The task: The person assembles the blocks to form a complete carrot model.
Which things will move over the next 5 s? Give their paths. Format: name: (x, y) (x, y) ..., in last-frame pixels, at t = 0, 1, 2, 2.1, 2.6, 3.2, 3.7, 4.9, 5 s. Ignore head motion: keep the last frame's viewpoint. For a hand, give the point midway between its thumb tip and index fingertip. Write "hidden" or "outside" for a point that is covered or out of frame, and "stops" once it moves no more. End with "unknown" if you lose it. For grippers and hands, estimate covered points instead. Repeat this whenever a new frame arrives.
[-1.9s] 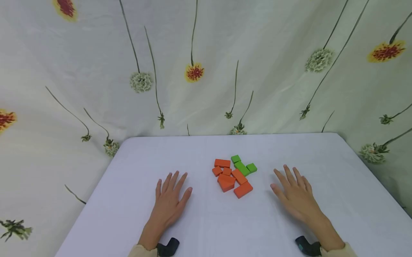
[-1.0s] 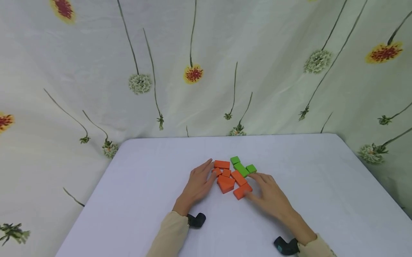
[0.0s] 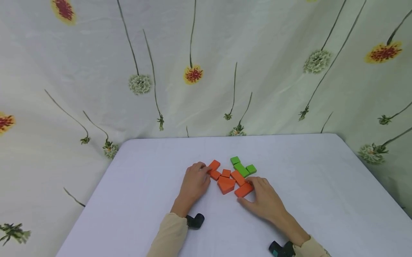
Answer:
orange rectangular block: (214, 166) (203, 178) (215, 205) (215, 206) (218, 210) stops
orange rectangular block: (244, 190) (246, 188) (235, 199) (234, 201) (229, 208) stops
left hand: (202, 171) (198, 180) (211, 203) (211, 204) (215, 209) stops
right hand: (234, 189) (237, 188) (227, 198) (226, 200) (220, 208) (220, 210) (225, 196) (228, 177) (228, 177)

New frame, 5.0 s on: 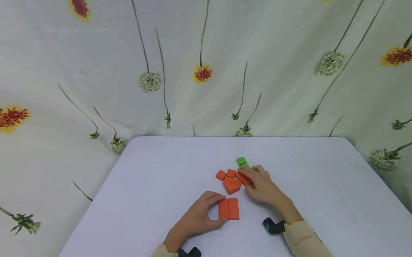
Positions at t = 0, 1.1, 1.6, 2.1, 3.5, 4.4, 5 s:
orange rectangular block: (244, 178) (247, 178) (249, 186) (248, 199) (243, 207) stops
right hand: (234, 177) (237, 178) (237, 186) (236, 201) (230, 208) (232, 200) (230, 175)

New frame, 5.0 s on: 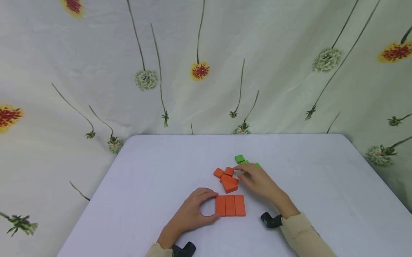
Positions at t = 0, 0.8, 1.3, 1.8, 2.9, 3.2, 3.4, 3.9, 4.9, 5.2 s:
small orange square block: (229, 171) (232, 171) (237, 173) (238, 181) (229, 210) (227, 219) stops
right hand: (228, 173) (225, 175) (230, 175) (232, 182) (220, 210) (219, 218) (218, 221) (219, 223) (217, 209) (220, 190)

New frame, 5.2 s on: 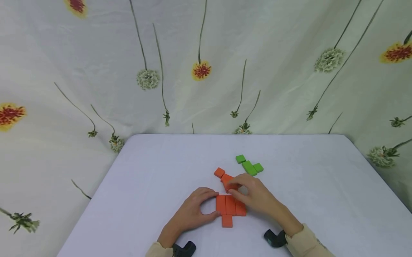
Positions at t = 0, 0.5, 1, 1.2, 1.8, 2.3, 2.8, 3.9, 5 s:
small orange square block: (220, 173) (220, 173) (219, 172) (222, 170) (232, 171) (237, 174) (242, 177) (239, 199) (238, 221)
right hand: (220, 190) (218, 175) (217, 174) (219, 173) (225, 174) (230, 175) (236, 176) (233, 198) (232, 220)

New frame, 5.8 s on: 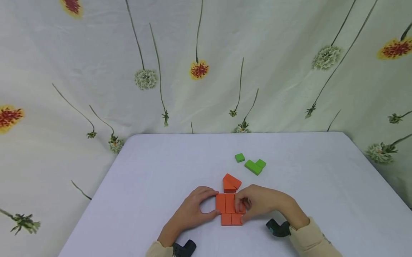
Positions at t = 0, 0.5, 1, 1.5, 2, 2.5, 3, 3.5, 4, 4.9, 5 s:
orange rectangular block: (232, 181) (232, 181) (232, 180) (236, 180) (239, 180) (241, 176) (239, 185) (236, 202) (233, 218) (233, 231) (233, 231)
right hand: (232, 216) (227, 196) (227, 186) (231, 185) (234, 182) (237, 179) (236, 187) (232, 203) (230, 219) (230, 231) (230, 232)

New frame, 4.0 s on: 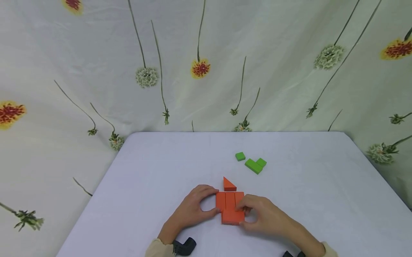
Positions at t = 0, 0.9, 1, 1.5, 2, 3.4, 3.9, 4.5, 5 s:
orange rectangular block: (233, 217) (233, 229) stops
orange triangular block: (229, 185) (229, 185) (229, 185) (229, 185) (229, 185) (228, 184) (230, 189) (230, 207) (231, 227)
right hand: (231, 217) (230, 230) (230, 230) (229, 230) (226, 207) (224, 183) (227, 189) (228, 206) (229, 225)

